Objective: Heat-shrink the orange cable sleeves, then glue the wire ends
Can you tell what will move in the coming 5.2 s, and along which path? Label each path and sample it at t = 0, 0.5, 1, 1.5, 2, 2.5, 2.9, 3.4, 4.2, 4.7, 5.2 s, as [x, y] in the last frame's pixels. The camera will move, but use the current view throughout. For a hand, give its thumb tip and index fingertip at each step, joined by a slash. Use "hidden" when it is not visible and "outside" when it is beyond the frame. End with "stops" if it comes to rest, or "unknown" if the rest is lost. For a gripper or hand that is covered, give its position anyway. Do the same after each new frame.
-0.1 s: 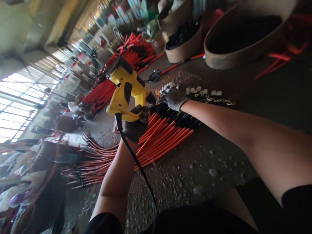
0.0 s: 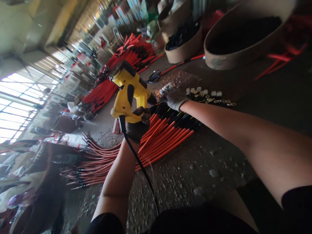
yellow heat gun: [131, 93] [130, 100] [124, 112] [136, 98] [130, 108] [163, 101] [193, 94] [182, 91] [179, 96] [184, 96] [164, 97]
bundle of orange cables with black sleeves: [134, 150] [139, 152] [137, 152] [136, 150] [141, 151] [132, 152] [132, 155] [129, 151] [129, 152] stops
left hand: [141, 110]/[143, 108] [141, 116]/[141, 116] [134, 125]/[135, 129] [147, 116]/[147, 119] [141, 125]/[143, 131] [172, 120]/[169, 118] [155, 122]/[155, 114] [149, 119]/[150, 112] [145, 126]/[146, 121] [145, 123]/[147, 119] [148, 128]/[147, 120]
right hand: [164, 97]/[165, 98] [177, 95]/[181, 86] [187, 95]/[193, 82] [193, 89]/[196, 82] [192, 88]/[194, 84] [197, 83]/[189, 93] [195, 101]/[193, 95] [184, 97]/[182, 92] [181, 107]/[181, 97] [187, 104]/[186, 95] [162, 103]/[164, 96]

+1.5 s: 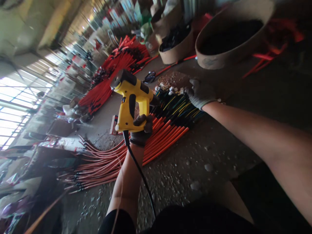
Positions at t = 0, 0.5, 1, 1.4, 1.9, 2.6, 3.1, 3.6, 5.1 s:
yellow heat gun: [132, 99] [126, 108] [158, 101] [185, 92] [175, 90] [172, 95] [176, 94] [158, 96] [172, 88]
bundle of orange cables with black sleeves: [134, 150] [139, 151] [130, 152] [130, 155] [127, 151] [127, 152] [127, 152] [127, 154] [126, 157]
left hand: [143, 116]/[143, 119] [138, 125]/[139, 130] [168, 119]/[165, 116] [152, 121]/[152, 114] [146, 119]/[146, 112] [142, 126]/[143, 121] [142, 123]/[144, 119] [145, 128]/[144, 120] [151, 136]/[146, 126]
right hand: [186, 88]/[189, 81] [186, 87]/[187, 83] [188, 82]/[182, 92] [187, 99]/[185, 93] [177, 96]/[175, 92] [174, 105]/[174, 96] [179, 102]/[178, 94] [157, 102]/[158, 95] [173, 89]/[171, 87]

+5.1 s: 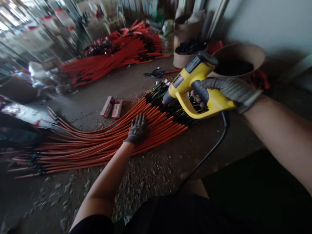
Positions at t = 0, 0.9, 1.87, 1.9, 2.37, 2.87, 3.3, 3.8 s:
yellow heat gun: [196, 83] [202, 88] [230, 89] [228, 91] [230, 95] [226, 104] [254, 99] [241, 103]
left hand: [148, 126]/[145, 116] [143, 118]/[141, 113] [146, 123]/[148, 118] [147, 123]/[148, 118] [149, 120]/[143, 108] [145, 125]/[145, 124] [141, 129]/[138, 125] [158, 125]/[156, 121]
right hand: [197, 84]/[194, 83] [201, 95]/[201, 89] [227, 97]/[221, 90] [225, 97]/[221, 92] [228, 106]/[225, 101] [224, 115]/[222, 106] [249, 112]/[247, 100] [239, 113]/[237, 99]

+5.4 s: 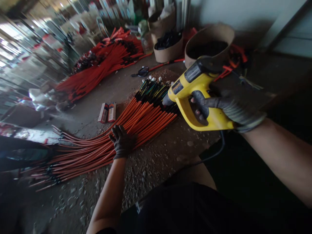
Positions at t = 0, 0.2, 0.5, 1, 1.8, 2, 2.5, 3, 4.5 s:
yellow heat gun: [196, 91] [200, 87] [206, 81] [209, 83] [220, 83] [223, 84] [246, 115] [240, 122] [229, 103]
bundle of orange cables with black sleeves: [116, 143] [117, 142] [115, 144] [116, 145] [117, 147] [119, 146] [123, 144] stops
left hand: [135, 133]/[121, 126] [134, 134]/[119, 127] [135, 134]/[119, 127] [151, 136]/[139, 125] [150, 135]/[136, 124] [154, 140]/[146, 127] [152, 135]/[153, 127] [149, 137]/[153, 130] [195, 129]/[194, 125]

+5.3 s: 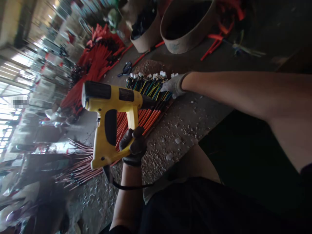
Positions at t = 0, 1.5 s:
yellow heat gun: [113, 116] [134, 102]
bundle of orange cables with black sleeves: [123, 131] [110, 146]
left hand: [131, 125]/[134, 137] [142, 116]/[147, 124]
right hand: [173, 97]/[163, 95] [181, 85]/[176, 81]

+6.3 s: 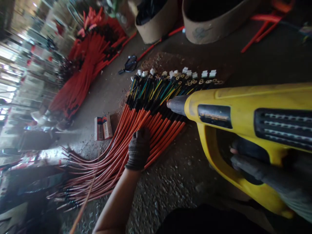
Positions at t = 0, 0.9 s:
yellow heat gun: [253, 130] [242, 123]
left hand: [142, 138]/[146, 128] [142, 123]/[137, 123]
right hand: [231, 154]/[232, 139] [225, 143]/[228, 128]

